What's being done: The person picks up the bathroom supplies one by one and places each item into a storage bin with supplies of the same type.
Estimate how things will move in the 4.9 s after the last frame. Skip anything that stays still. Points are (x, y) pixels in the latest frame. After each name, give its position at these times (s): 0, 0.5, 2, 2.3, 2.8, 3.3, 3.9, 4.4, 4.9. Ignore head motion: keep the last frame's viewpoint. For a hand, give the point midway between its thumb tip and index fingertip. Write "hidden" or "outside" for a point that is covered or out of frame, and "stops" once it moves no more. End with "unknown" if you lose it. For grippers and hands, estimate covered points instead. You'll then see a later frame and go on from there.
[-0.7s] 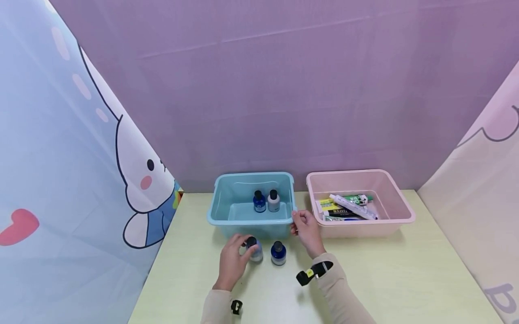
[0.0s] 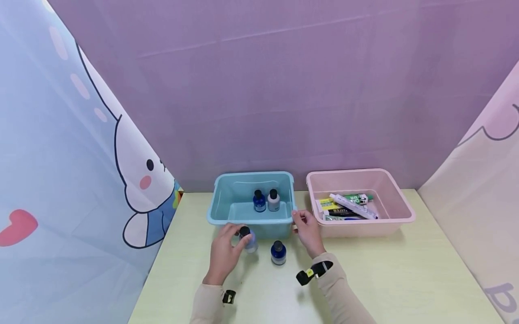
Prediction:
light blue bottle with black cap: (248, 239) (243, 234) (238, 212) (239, 206) (240, 200) (241, 198) (241, 193) (245, 196) (246, 198)
left hand: (248, 233) (243, 228) (237, 203) (239, 196) (241, 190) (243, 191) (241, 187) (243, 191) (244, 192)

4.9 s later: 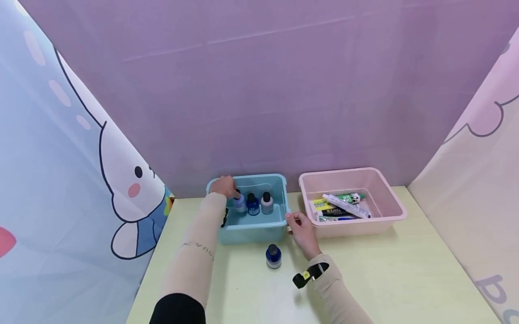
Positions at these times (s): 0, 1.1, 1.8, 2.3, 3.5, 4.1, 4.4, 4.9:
left hand: (237, 196) (232, 187) (231, 190) (231, 213) (276, 249) stops

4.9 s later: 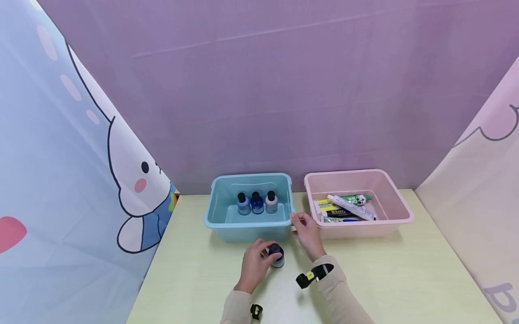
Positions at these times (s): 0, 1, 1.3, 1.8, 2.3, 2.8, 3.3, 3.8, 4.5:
dark blue bottle with black cap: (277, 256) (265, 249) (261, 247) (253, 238) (248, 231) (242, 220) (237, 210) (231, 205) (231, 201)
left hand: (278, 249) (266, 241) (261, 238) (252, 229) (246, 222) (239, 211) (236, 201) (231, 197) (232, 193)

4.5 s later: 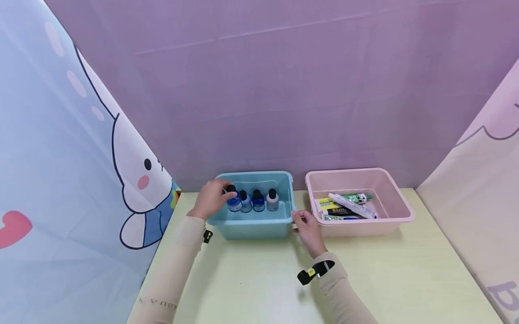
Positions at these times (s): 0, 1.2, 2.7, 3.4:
left hand: (234, 191) (229, 190) (224, 187) (223, 186)

